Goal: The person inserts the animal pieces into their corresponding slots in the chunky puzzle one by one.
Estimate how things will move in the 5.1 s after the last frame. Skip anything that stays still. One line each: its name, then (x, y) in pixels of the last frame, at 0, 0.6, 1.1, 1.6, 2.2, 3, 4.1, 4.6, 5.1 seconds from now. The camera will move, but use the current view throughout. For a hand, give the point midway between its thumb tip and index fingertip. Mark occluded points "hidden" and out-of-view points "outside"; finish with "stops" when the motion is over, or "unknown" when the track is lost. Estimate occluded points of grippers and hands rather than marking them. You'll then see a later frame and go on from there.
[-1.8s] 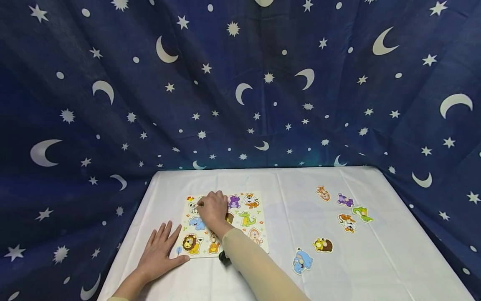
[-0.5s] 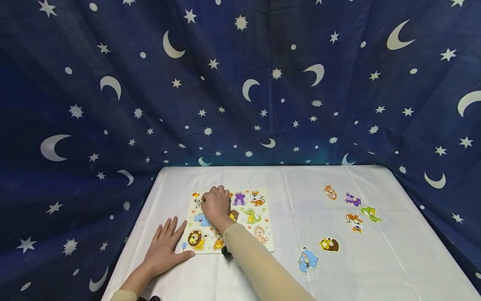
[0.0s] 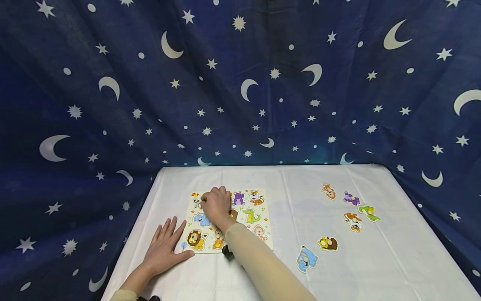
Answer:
right hand: (202, 200) (209, 192) (228, 184) (249, 183) (291, 186) (308, 207) (308, 255) (308, 262) (307, 262)

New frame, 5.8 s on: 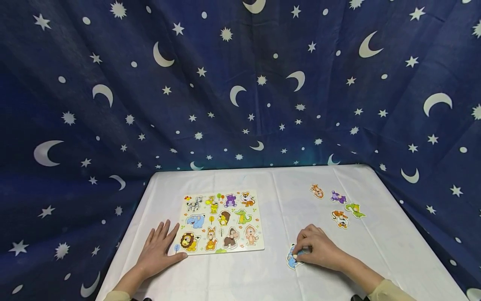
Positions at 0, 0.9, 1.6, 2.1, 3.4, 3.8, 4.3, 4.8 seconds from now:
blue elephant puzzle piece: (296, 254) (296, 254) (292, 235) (289, 224) (239, 215) (227, 213) (218, 213) (211, 214)
right hand: (296, 259) (296, 260) (294, 238) (292, 225) (241, 216) (229, 215) (219, 214) (212, 214)

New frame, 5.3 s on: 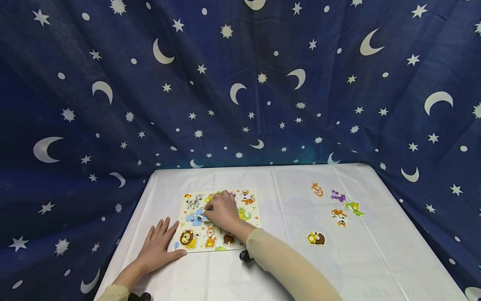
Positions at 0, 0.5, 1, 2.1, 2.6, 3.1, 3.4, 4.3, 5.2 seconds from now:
blue elephant puzzle piece: (204, 214) (199, 216) (195, 218) stops
right hand: (205, 214) (199, 216) (196, 218) (195, 218) (195, 218) (195, 219) (195, 218) (197, 211) (218, 206)

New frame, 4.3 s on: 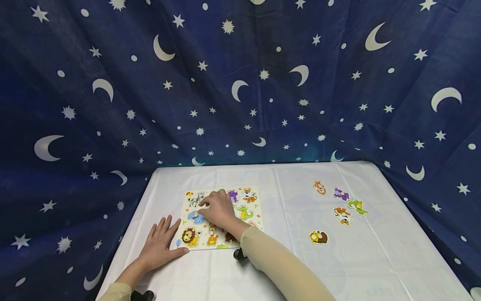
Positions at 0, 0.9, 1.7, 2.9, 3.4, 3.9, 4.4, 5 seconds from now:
right hand: (199, 209) (220, 205) (270, 204) (313, 225) (321, 236) (322, 241) (322, 240) (321, 237)

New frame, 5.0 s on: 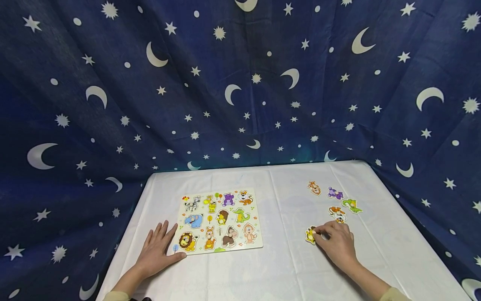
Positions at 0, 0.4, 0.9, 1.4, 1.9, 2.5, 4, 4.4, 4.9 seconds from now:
brown and yellow hedgehog puzzle piece: (313, 235) (313, 235) (313, 234) (313, 235) (312, 231) (296, 214) (247, 208) (238, 209) (230, 211)
right hand: (316, 236) (316, 235) (315, 236) (315, 236) (316, 232) (299, 215) (248, 208) (240, 207) (231, 210)

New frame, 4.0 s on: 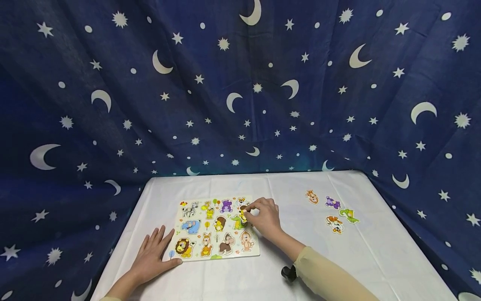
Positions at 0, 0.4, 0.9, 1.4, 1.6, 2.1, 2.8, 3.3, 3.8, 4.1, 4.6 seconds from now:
brown and yellow hedgehog puzzle piece: (245, 214) (237, 215) (228, 216) (224, 219) (223, 220) stops
right hand: (247, 214) (238, 213) (229, 216) (224, 218) (223, 219) (222, 221) stops

